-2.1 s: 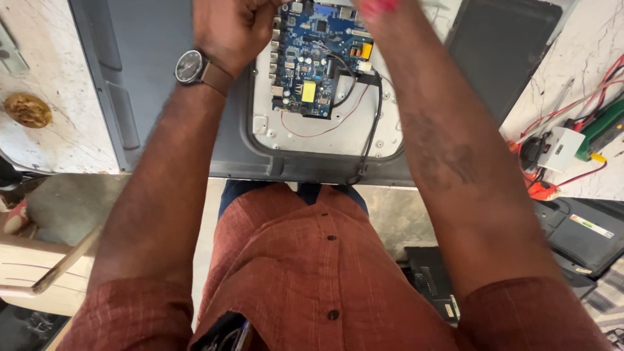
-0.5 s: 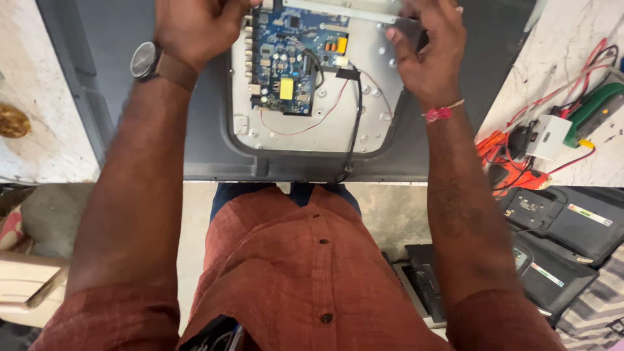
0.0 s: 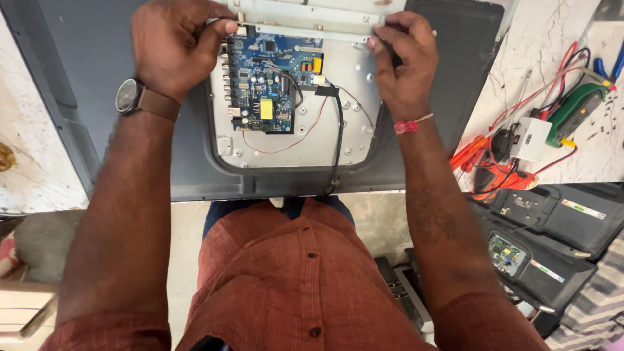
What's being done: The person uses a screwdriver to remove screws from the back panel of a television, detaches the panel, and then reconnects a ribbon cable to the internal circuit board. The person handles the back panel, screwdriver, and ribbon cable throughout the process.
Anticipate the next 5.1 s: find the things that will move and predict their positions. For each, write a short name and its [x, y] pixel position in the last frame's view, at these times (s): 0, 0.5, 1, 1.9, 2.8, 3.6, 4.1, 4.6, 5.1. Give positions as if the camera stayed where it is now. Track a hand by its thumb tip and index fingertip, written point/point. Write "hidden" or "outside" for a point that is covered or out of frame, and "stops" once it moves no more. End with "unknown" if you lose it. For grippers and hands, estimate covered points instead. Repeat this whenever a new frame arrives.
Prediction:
flat-screen television with exposed circuit board: [283, 88] [283, 88] [283, 88] [283, 88] [283, 88] [283, 88] [283, 88] [283, 88] [322, 86]
long screwdriver with orange-red handle: [468, 152] [468, 152] [468, 152] [468, 152] [468, 152] [468, 152] [527, 139] [557, 146] [542, 131]
left hand: [228, 27]/[224, 22] [228, 25]/[231, 23] [234, 25]/[231, 20] [310, 187]/[334, 161] [273, 205]/[269, 189] [208, 240]/[204, 237] [212, 225]/[208, 216] [198, 244]/[196, 240] [123, 126]/[68, 118]
right hand: [370, 43]/[378, 31] [372, 39]/[376, 24] [364, 43]/[375, 27] [339, 134]/[316, 145] [538, 156]/[534, 149] [487, 134]/[512, 124] [466, 145]/[481, 124] [486, 131]/[498, 112] [461, 94]/[484, 88]

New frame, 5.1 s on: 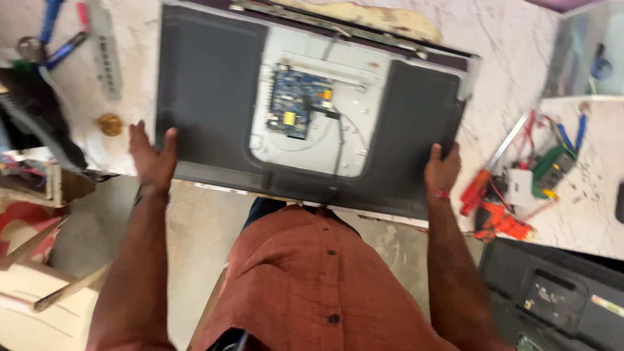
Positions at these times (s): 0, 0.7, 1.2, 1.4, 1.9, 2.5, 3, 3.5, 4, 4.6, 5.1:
flat-screen television with exposed circuit board: [308, 110] [292, 111] [325, 141] [351, 167] [383, 190] [367, 165] [375, 159] [386, 151] [350, 146] [343, 134] [337, 135]
black power cord: [338, 161] [338, 161] [338, 161] [338, 161] [338, 161] [338, 161] [338, 161] [338, 161] [338, 161] [338, 161] [254, 159]
left hand: [175, 135]/[144, 126] [167, 111]/[152, 115] [209, 80]/[190, 79] [257, 75]/[232, 66] [338, 70]/[314, 50] [311, 44]/[314, 24] [270, 242]/[248, 217] [252, 251]/[259, 249] [216, 214]/[224, 214] [195, 193]/[207, 200] [205, 171]/[210, 165]
right hand: [437, 147]/[458, 145] [459, 150]/[448, 161] [457, 240]/[446, 235] [437, 286]/[428, 278] [392, 325]/[384, 314] [375, 306]/[364, 295] [362, 298]/[354, 289] [327, 276]/[319, 269] [281, 258]/[267, 257] [361, 241]/[350, 240] [359, 243]/[346, 243]

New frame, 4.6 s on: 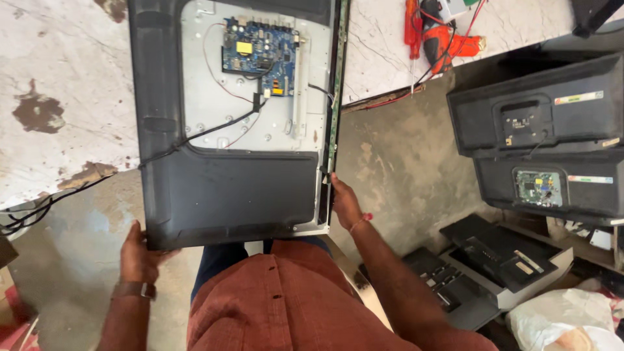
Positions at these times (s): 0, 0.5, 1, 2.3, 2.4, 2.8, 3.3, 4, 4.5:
flat-screen television with exposed circuit board: [246, 74] [243, 80] [251, 75] [185, 125] [188, 121] [178, 105] [168, 62] [169, 72] [179, 66]
black power cord: [185, 141] [177, 154] [218, 185] [102, 145] stops
left hand: [137, 221]/[158, 221] [140, 194]/[143, 185] [162, 258]/[184, 265] [209, 281]/[219, 277] [193, 286]/[202, 280] [106, 269]/[126, 274] [10, 175]/[33, 187] outside/[3, 182] outside/[18, 180]
right hand: [333, 178]/[323, 182] [332, 180]/[321, 187] [348, 173]/[323, 182] outside outside outside [376, 31]/[368, 26] [378, 46]/[375, 43] [379, 62]/[375, 64]

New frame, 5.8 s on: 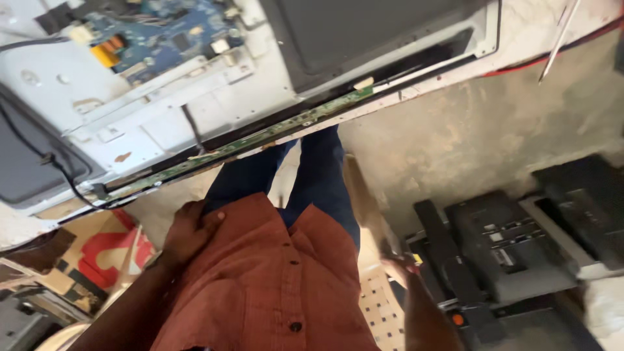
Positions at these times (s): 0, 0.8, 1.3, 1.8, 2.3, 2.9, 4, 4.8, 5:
ribbon cable with white connector: [194, 132] [194, 132] [194, 132] [194, 132] [94, 21] [144, 41] [188, 41] [176, 35] [177, 30]
left hand: [216, 220]/[205, 206] [210, 256]/[214, 260] [186, 263]/[192, 264] [91, 223]/[81, 228] outside outside [146, 226]/[99, 204] outside outside
right hand: [377, 261]/[392, 250] [389, 224]/[397, 218] [399, 225]/[402, 215] [283, 193]/[285, 171] [242, 230]/[247, 228] [89, 168]/[54, 159] [80, 132]/[50, 135] [73, 136]/[36, 151] [71, 139]/[34, 152]

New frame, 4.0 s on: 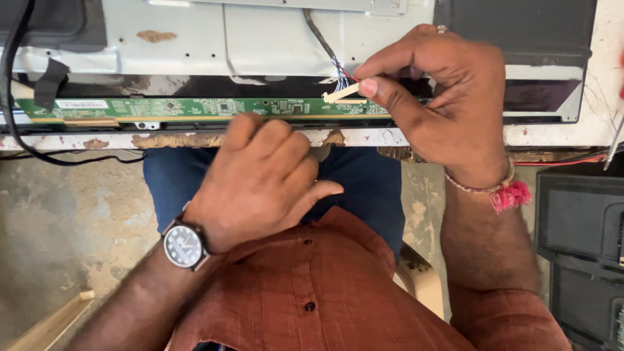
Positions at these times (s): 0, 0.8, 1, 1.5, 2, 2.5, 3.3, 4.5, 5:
left hand: [341, 180]/[302, 159] [288, 93]/[297, 81] [280, 86]/[294, 79] [274, 87]/[291, 79] [267, 86]/[289, 80] [268, 85]/[288, 85] [290, 112]/[285, 87] [283, 117]/[295, 99] [275, 114]/[295, 95]
right hand: [370, 82]/[369, 75] [361, 84]/[352, 85] [358, 87]/[351, 85] [359, 92]/[352, 83] [359, 91]/[351, 83] [363, 79]/[356, 81] [366, 86]/[356, 86] [357, 84]/[351, 87] [350, 95]/[344, 90]

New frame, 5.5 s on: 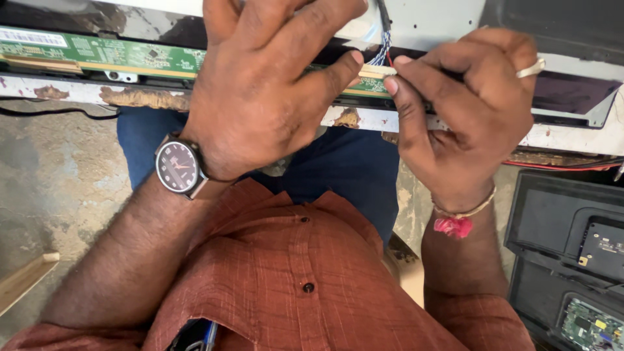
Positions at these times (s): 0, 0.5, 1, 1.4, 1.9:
ribbon cable with white connector: [384, 47] [387, 47] [387, 38] outside [402, 6]
left hand: [320, 87]/[342, 66] [321, 94]/[338, 70] [319, 85]/[327, 67] [303, 39]/[309, 16] [83, 85]/[17, 71]
right hand: [385, 82]/[395, 66] [395, 104]/[395, 64] [393, 88]/[393, 54] [369, 44]/[385, 18] [289, 160]/[287, 143]

